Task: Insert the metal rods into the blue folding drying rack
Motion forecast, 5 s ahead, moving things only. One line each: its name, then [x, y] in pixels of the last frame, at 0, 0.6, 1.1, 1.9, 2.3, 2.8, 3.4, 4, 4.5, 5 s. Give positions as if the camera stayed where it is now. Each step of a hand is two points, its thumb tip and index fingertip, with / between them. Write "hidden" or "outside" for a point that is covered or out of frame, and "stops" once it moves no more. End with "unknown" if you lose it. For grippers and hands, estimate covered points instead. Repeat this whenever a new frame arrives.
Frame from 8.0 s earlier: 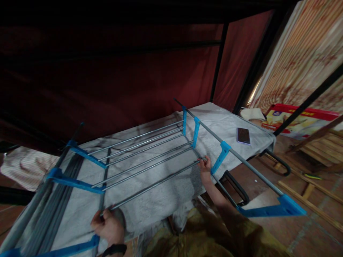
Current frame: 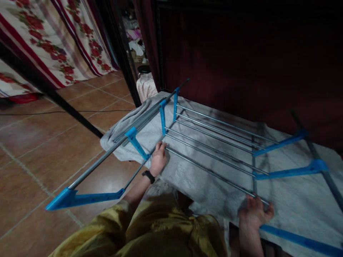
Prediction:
silver metal rod: [208, 171] [203, 166] [205, 161] [202, 109] [206, 148] [198, 162] [197, 163] [199, 167] [200, 168] [205, 172]
left hand: [163, 153]/[167, 144] [162, 148]/[160, 144] [188, 146]/[184, 143] [205, 155]/[207, 148] [189, 154]/[191, 151] [183, 159]/[185, 159] [179, 159]/[182, 159] [167, 155]/[170, 153] [162, 151]/[163, 147] [160, 154]/[162, 146]

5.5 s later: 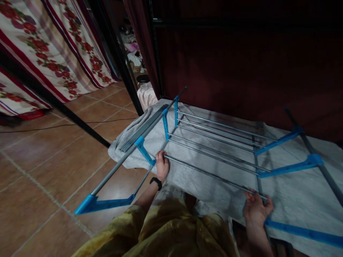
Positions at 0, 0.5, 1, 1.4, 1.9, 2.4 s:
left hand: [165, 159]/[165, 152] [163, 155]/[161, 153] [165, 154]/[160, 154] stops
right hand: [254, 193]/[267, 197] [254, 195]/[267, 198] [254, 194]/[267, 196] [258, 194]/[268, 193] [257, 194]/[269, 191] [262, 194]/[260, 189]

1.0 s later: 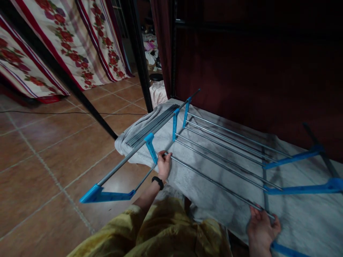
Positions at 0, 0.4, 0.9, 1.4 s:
right hand: [261, 210]/[274, 214] [266, 210]/[276, 211] [265, 211]/[278, 209] [270, 211]/[267, 206]

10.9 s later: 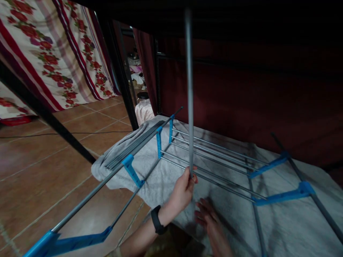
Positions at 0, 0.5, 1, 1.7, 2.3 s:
silver metal rod: [191, 139] [209, 176] [193, 183] [196, 190] [204, 192]
left hand: [195, 177]/[197, 171] [179, 176]/[186, 174] [171, 181]/[177, 179] [175, 185]/[177, 183] [166, 180]/[169, 177]
right hand: [204, 208]/[201, 202] [243, 203]/[241, 196] [256, 205]/[256, 203] [259, 214]/[267, 217] [266, 221]/[277, 229]

